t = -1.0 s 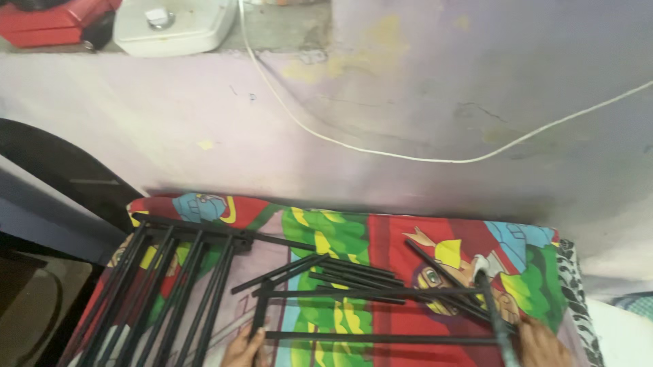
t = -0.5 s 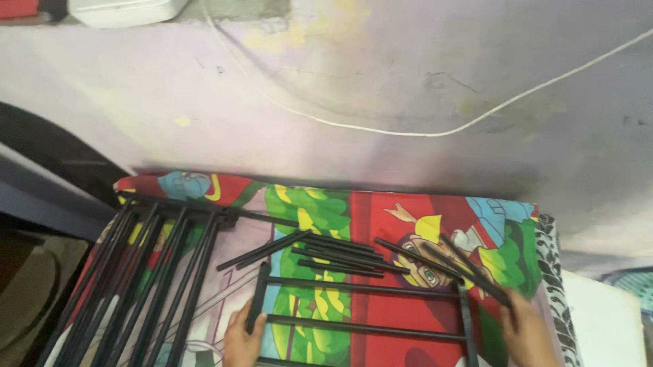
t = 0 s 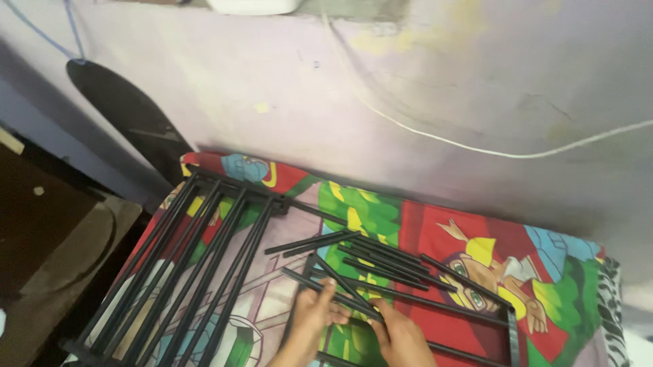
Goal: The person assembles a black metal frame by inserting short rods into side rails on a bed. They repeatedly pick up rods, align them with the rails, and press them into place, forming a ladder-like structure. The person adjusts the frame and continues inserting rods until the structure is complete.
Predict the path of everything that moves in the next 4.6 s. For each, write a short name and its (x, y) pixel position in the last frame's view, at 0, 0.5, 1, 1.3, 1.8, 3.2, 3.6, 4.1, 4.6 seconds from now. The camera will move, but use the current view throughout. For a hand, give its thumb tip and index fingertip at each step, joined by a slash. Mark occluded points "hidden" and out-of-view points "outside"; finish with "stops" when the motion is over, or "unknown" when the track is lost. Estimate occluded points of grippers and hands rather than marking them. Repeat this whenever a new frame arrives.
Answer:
short black rod: (345, 283) (358, 243) (313, 242) (325, 246) stops
short black rod: (329, 294) (269, 289) (261, 278) (318, 280) (618, 358) (569, 321) stops
short black rod: (464, 280) (464, 280) (464, 280) (464, 280) (464, 280) (455, 272) (450, 288) (523, 365) outside
short black rod: (386, 274) (386, 274) (386, 274) (386, 274) (386, 274) (390, 280) (386, 279) (432, 338) outside
left hand: (330, 281)/(337, 283) (273, 272)/(281, 280) (275, 271)/(276, 274) (332, 287)/(330, 284) outside/(469, 328) (393, 293)/(399, 286) (392, 284)/(400, 278) (438, 336)/(437, 323) outside
right hand: (375, 324)/(374, 304) (329, 254)/(332, 248) (311, 257)/(321, 254) (338, 301)/(341, 279) (547, 337)/(547, 329) (459, 281)/(465, 274) (450, 292)/(455, 286) outside/(513, 360) outside

